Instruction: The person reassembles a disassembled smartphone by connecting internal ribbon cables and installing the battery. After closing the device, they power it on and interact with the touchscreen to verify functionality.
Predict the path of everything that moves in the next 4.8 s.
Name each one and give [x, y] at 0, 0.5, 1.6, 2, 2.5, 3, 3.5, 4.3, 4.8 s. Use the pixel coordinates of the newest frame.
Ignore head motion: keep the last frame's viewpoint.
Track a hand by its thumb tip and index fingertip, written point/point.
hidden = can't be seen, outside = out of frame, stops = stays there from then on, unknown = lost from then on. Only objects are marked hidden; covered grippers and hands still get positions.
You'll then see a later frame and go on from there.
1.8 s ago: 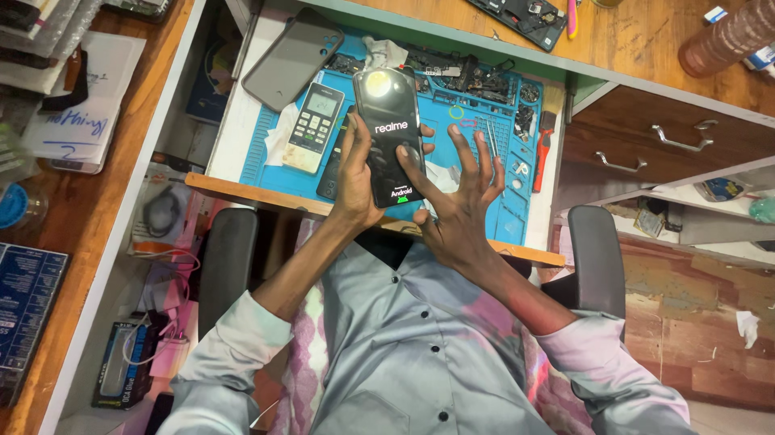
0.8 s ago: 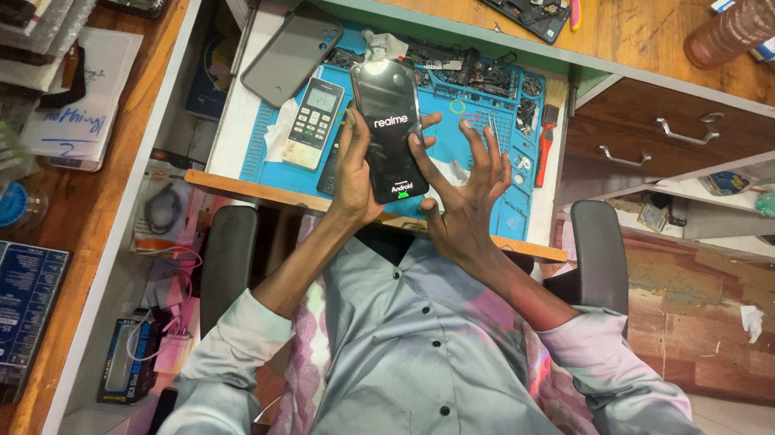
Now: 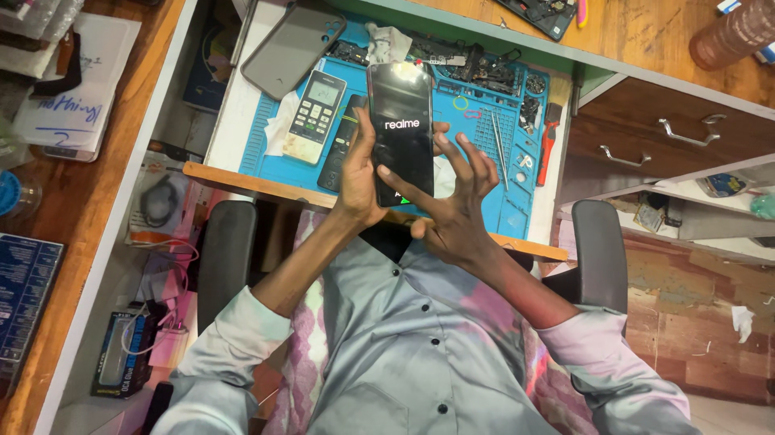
black realme smartphone: [401, 134] [403, 138] [390, 138] [398, 143] [400, 148] [405, 148] [405, 153] [372, 135] [377, 138]
left hand: [353, 111]/[412, 97] [360, 119]/[407, 104] [347, 125]/[395, 102] [357, 134]/[403, 114] [357, 135]/[414, 123] [357, 137]/[416, 124] [360, 138]/[423, 130] [323, 123]/[378, 92] [327, 123]/[385, 102]
right hand: [406, 230]/[387, 176] [410, 208]/[400, 157] [380, 232]/[398, 162] [383, 232]/[396, 164] [381, 220]/[388, 170] [401, 229]/[396, 164] [395, 227]/[389, 168] [378, 248]/[380, 187] [404, 226]/[389, 177]

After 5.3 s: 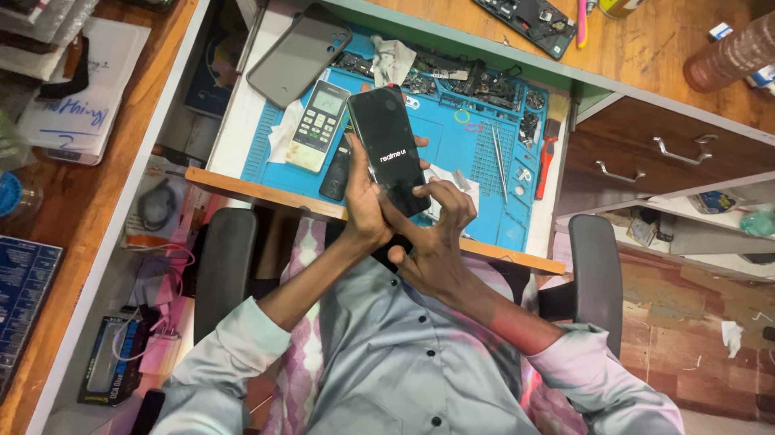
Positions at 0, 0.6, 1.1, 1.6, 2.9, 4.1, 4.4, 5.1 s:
black realme smartphone: [389, 152] [381, 150] [385, 149] [399, 160] [367, 134] [379, 139] [378, 139] [353, 127]
left hand: [344, 138]/[400, 123] [338, 132]/[390, 115] [343, 134]/[390, 111] [355, 136]/[417, 127] [320, 110]/[385, 98] [333, 113]/[395, 100] [330, 112]/[396, 108] [305, 106]/[369, 86]
right hand: [384, 247]/[379, 197] [385, 238]/[383, 187] [383, 247]/[382, 189] [402, 236]/[396, 169] [417, 238]/[405, 181] [411, 236]/[405, 175] [421, 232]/[410, 174] [457, 210]/[440, 159]

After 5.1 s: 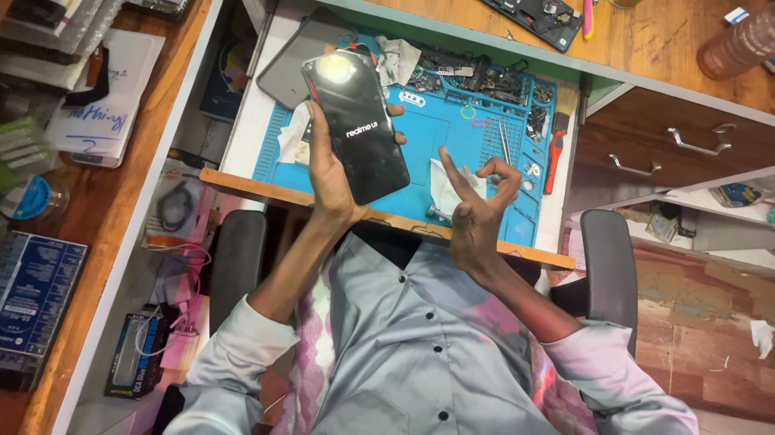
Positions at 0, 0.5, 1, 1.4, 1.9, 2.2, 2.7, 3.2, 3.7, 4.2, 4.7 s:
black realme smartphone: [356, 127] [379, 140] [384, 140] [386, 143] [390, 145] [397, 151] [400, 153] [402, 154] [392, 146] stops
left hand: [309, 107]/[371, 87] [334, 116]/[397, 104] [338, 116]/[399, 103] [341, 117]/[397, 97] [347, 121]/[409, 113] [352, 126]/[416, 122] [357, 131]/[421, 127] [358, 127]/[413, 106] [346, 118]/[407, 99] [344, 119]/[402, 92] [345, 114]/[401, 87]
right hand: [459, 205]/[443, 156] [417, 226]/[414, 173] [423, 216]/[421, 164] [417, 227]/[415, 169] [422, 220]/[417, 163] [427, 213]/[424, 155] [429, 210]/[428, 151] [442, 209]/[435, 144] [431, 220]/[418, 168] [424, 202]/[444, 149] [420, 208]/[426, 166]

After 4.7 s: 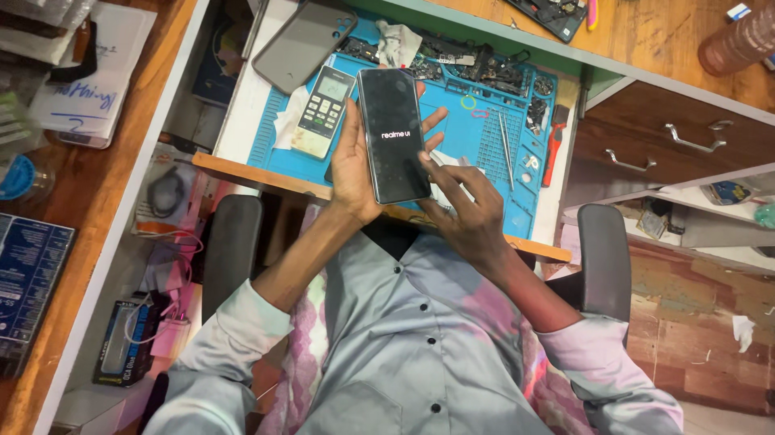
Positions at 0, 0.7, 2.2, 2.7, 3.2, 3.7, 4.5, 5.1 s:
black realme smartphone: [395, 135] [395, 136] [420, 154] [420, 155] [419, 156] [419, 161] [427, 134] [394, 136]
left hand: [343, 101]/[401, 75] [349, 104]/[411, 81] [461, 187]/[451, 120] [458, 186]/[453, 121] [460, 185]/[460, 124] [462, 185]/[471, 135] [436, 158]/[425, 100] [351, 99]/[412, 85]
right hand: [419, 198]/[425, 155] [416, 203]/[414, 173] [472, 160]/[450, 148] [477, 159]/[452, 151] [474, 158]/[449, 155] [486, 155]/[469, 166] [474, 165]/[452, 137] [407, 210]/[410, 165]

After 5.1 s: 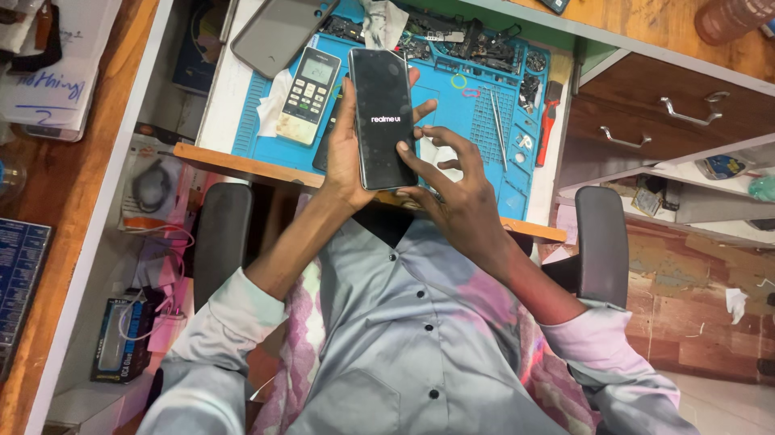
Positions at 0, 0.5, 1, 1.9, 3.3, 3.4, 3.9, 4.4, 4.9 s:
right hand: [398, 196]/[399, 149] [399, 196]/[398, 149] [465, 327]/[425, 277] outside [662, 338]/[662, 355] [680, 338]/[676, 357] [725, 298]/[750, 296] [437, 212]/[451, 191] [458, 207]/[453, 193]

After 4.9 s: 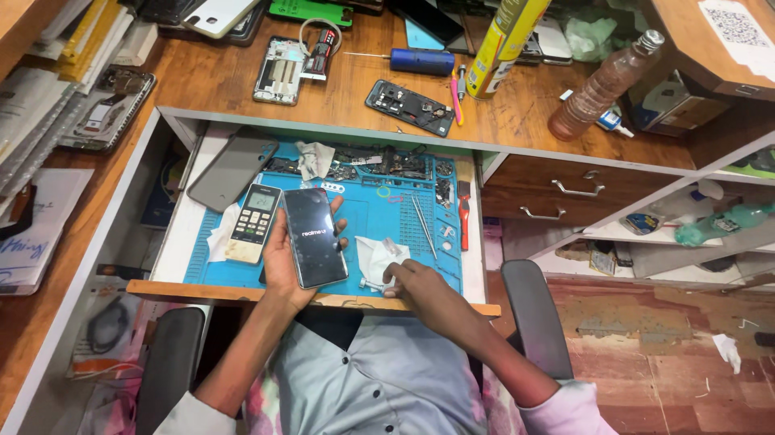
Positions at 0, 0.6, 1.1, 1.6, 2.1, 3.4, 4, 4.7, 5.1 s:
small silver and blue screwdriver: [383, 286] [386, 292] [420, 244] [451, 200] [418, 210] hidden [416, 222] [416, 222] hidden
white tissue wipe: [380, 259] [380, 259] [380, 259] [380, 259] [380, 259] [380, 259] [380, 259] [400, 191] [299, 171]
right hand: [394, 291]/[387, 279] [397, 294]/[393, 288] [399, 291]/[402, 277] [450, 206]/[451, 204] [421, 210]/[430, 202] [408, 228]/[410, 216] [441, 213]/[445, 194] [406, 183]/[407, 172] [316, 163]/[313, 152]

